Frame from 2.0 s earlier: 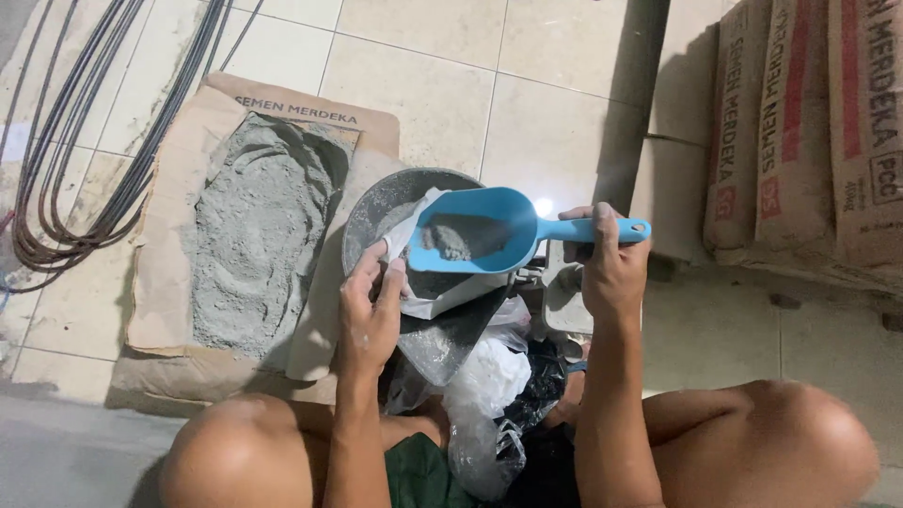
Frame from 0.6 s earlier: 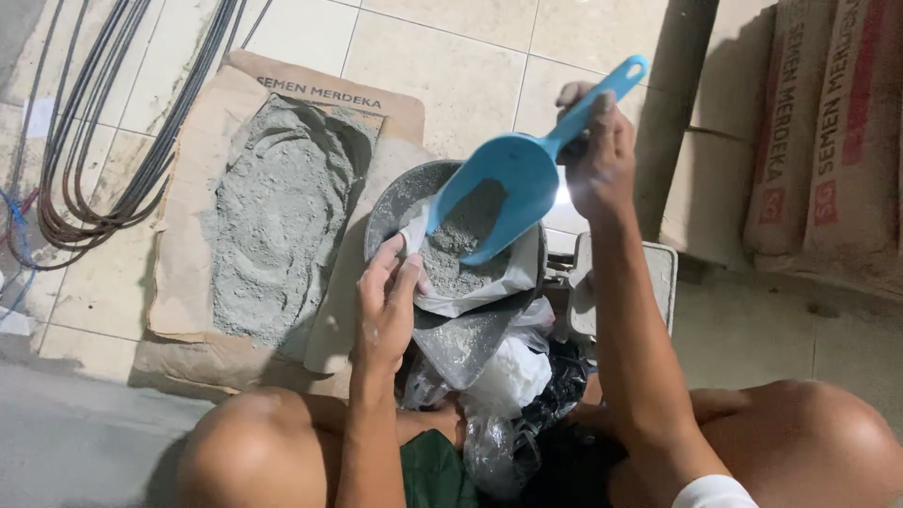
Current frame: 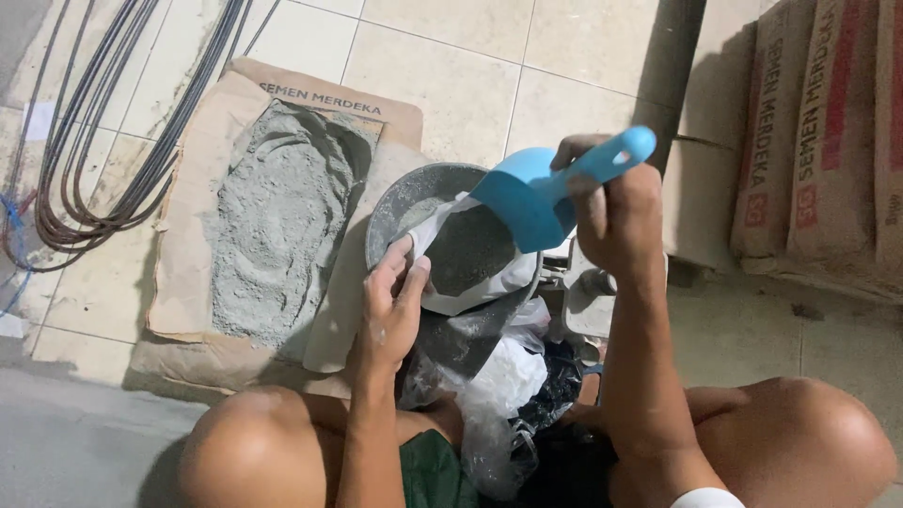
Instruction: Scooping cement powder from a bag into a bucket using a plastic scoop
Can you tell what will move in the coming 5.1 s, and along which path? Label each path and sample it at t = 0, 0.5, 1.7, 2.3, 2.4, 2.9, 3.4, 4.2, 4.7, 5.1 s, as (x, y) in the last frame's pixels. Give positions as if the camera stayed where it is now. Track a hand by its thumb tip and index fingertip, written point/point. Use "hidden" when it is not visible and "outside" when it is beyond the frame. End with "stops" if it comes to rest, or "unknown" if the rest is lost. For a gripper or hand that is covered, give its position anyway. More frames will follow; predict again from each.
blue plastic scoop: (543, 195) (533, 212) (544, 223) (578, 206) (594, 205) (542, 215) (495, 233) (513, 267) (505, 254) (526, 237)
white plastic bag of cement: (468, 254) (468, 253) (467, 254) (464, 254) (462, 254) (450, 253) (459, 256) (474, 252) (476, 258) (466, 263)
left hand: (425, 260)/(419, 238) (414, 257)/(413, 237) (405, 259)/(398, 251) (535, 314)/(514, 285) (539, 308)/(499, 255) (501, 314)/(492, 314) (427, 249)/(442, 255) (419, 258)/(411, 236) stops
right hand: (579, 169)/(563, 175) (546, 204)/(543, 210) (596, 234)/(584, 214) (698, 185)/(657, 158) (721, 188)/(683, 159) (630, 187)/(599, 173) (519, 256)/(514, 252) (561, 299)/(541, 283) (543, 283)/(525, 272) (572, 223)/(566, 228)

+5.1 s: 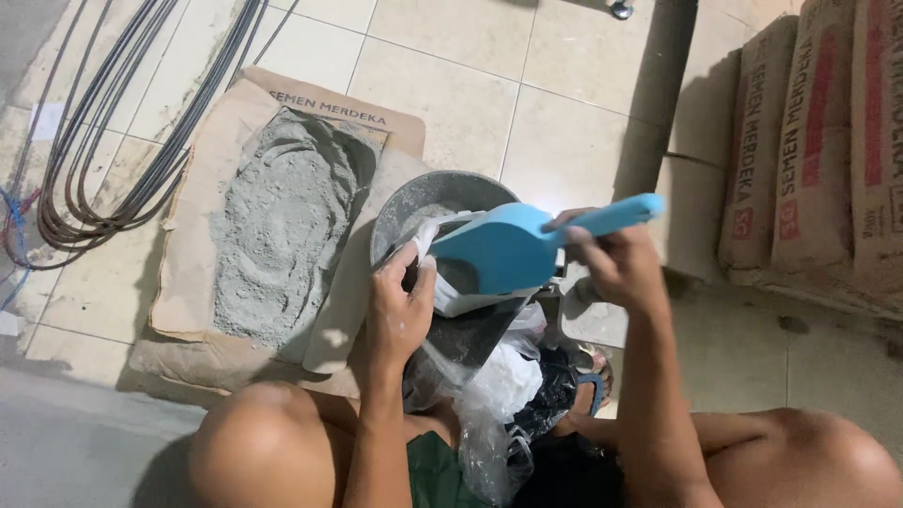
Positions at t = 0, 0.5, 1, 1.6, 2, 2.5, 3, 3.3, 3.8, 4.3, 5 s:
blue plastic scoop: (522, 244) (508, 248) (570, 226) (337, 129) (258, 206) (281, 192) (282, 184) (285, 196) (333, 151) (374, 129) (455, 137)
white plastic bag of cement: (466, 268) (474, 268) (464, 264) (470, 253) (469, 268) (468, 268) (483, 256) (480, 252) (472, 256) (478, 264) (462, 260)
left hand: (427, 261)/(417, 243) (428, 261)/(420, 245) (427, 264)/(424, 265) (441, 285)/(441, 283) (437, 293)/(431, 302) (436, 296)/(433, 304) (436, 296)/(437, 300) (434, 297)/(435, 302) (430, 277)/(426, 289) (426, 263)/(430, 273) (416, 265)/(424, 271)
right hand: (566, 230)/(560, 235) (537, 274)/(530, 269) (647, 221)/(631, 217) (384, 126)/(366, 127) (295, 223)/(274, 213) (301, 178)/(291, 184) (301, 153)/(303, 179) (306, 165)/(304, 182) (392, 119)/(387, 135) (454, 144)/(444, 155) (534, 179)/(506, 168)

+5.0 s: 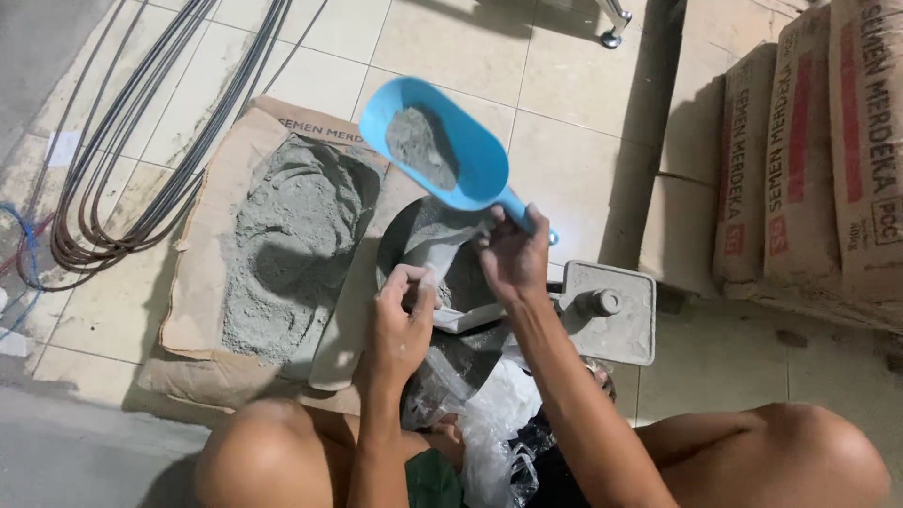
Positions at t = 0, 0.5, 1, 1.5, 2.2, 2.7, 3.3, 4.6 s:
blue plastic scoop: (459, 164) (475, 187) (476, 196) (457, 181) (559, 252) (533, 248) (525, 245) (484, 200)
left hand: (422, 284)/(429, 289) (428, 262)/(416, 254) (433, 281)/(412, 296) (440, 272)/(439, 295) (423, 278)/(411, 258) (429, 281)/(419, 255) (433, 286)/(419, 256) (428, 284)/(438, 253)
right hand: (534, 202)/(506, 192) (553, 233)/(524, 219) (565, 238)/(537, 237) (555, 202)/(522, 211) (654, 210)/(613, 224) (611, 213)/(576, 228) (597, 216)/(565, 229) (498, 118)/(489, 159)

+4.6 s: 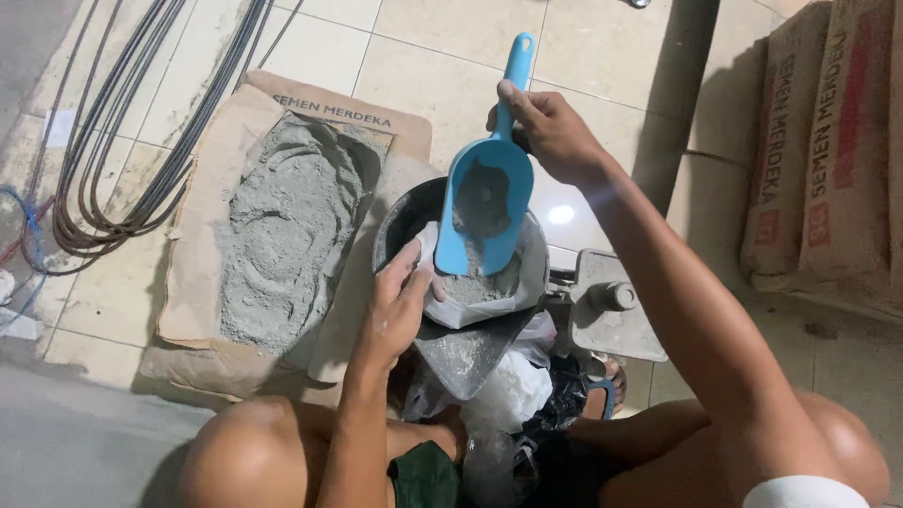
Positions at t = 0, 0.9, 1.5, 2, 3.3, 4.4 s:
blue plastic scoop: (491, 181) (493, 167) (489, 167) (496, 172) (587, 255) (527, 262)
left hand: (428, 274)/(440, 239) (527, 336)/(515, 303) (559, 281)/(533, 258) (590, 297)/(573, 281) (447, 262)/(436, 266) (419, 252)/(452, 269)
right hand: (509, 86)/(497, 134) (511, 76)/(501, 120) (513, 76)/(499, 120) (515, 83)/(504, 127) (649, 251)/(643, 237) (560, 291)/(552, 280)

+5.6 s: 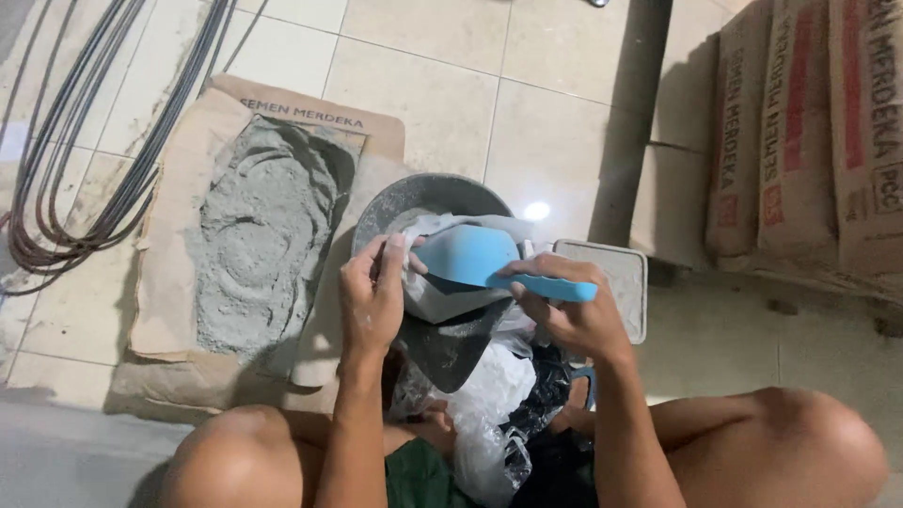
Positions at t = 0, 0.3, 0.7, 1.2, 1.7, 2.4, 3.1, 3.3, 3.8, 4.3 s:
blue plastic scoop: (487, 260) (533, 258) (504, 257) (548, 248) (499, 144) (291, 142) (280, 207) (278, 206) (303, 175) (376, 121)
white plastic bag of cement: (459, 274) (452, 272) (451, 270) (460, 272) (468, 262) (450, 262) (442, 268) (441, 269) (442, 265) (449, 267)
left hand: (392, 235)/(423, 246) (392, 235)/(424, 249) (388, 236)/(424, 254) (393, 238)/(424, 256) (425, 283)/(422, 298) (421, 293)/(409, 308) (424, 294)/(415, 305) (426, 293)/(419, 305) (426, 293)/(417, 299) (435, 290)/(419, 313)
right hand: (513, 288)/(503, 279) (581, 272)/(562, 267) (544, 248)/(534, 246) (622, 265)/(605, 260) (570, 101)/(553, 122) (316, 168)/(300, 155) (286, 196)/(285, 201) (282, 193)/(289, 200) (335, 127)/(334, 145) (453, 104)/(437, 116)

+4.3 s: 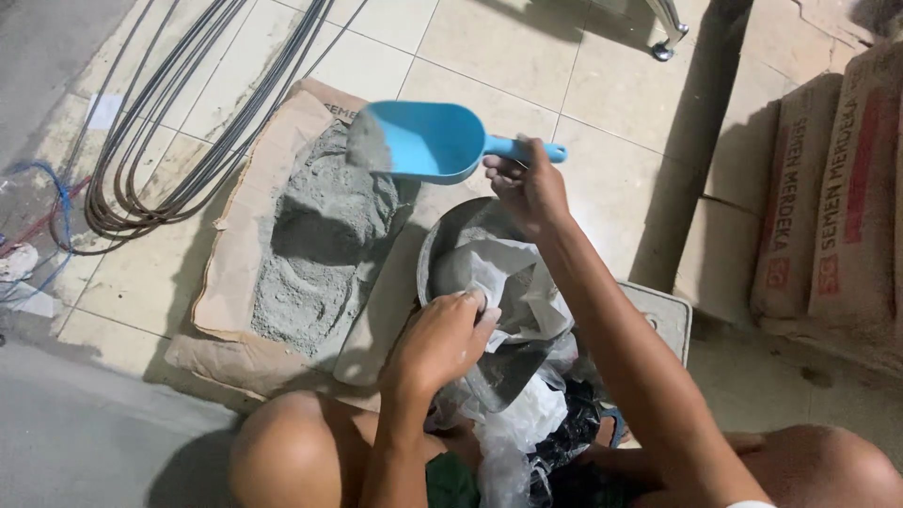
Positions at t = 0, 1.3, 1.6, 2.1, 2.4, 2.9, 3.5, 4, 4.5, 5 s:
blue plastic scoop: (444, 143) (503, 198) (519, 208) (537, 210) (527, 206) (598, 184) (561, 249) (585, 302) (588, 286) (594, 296)
left hand: (493, 311)/(471, 332) (490, 288)/(474, 306) (475, 284)/(473, 309) (482, 267)/(456, 255) (477, 257)/(462, 255) (462, 253)/(454, 258) (442, 311)/(434, 323) (472, 299)/(479, 301) (489, 304)/(484, 282) (487, 302)/(493, 300)
right hand: (522, 136)/(502, 144) (585, 260)/(554, 240) (597, 273)/(572, 254) (616, 281)/(587, 259) (593, 274)/(573, 257) (678, 268)/(655, 237) (672, 276)/(635, 266) (683, 296)/(646, 290) (671, 295)/(637, 288) (681, 301)/(654, 312)

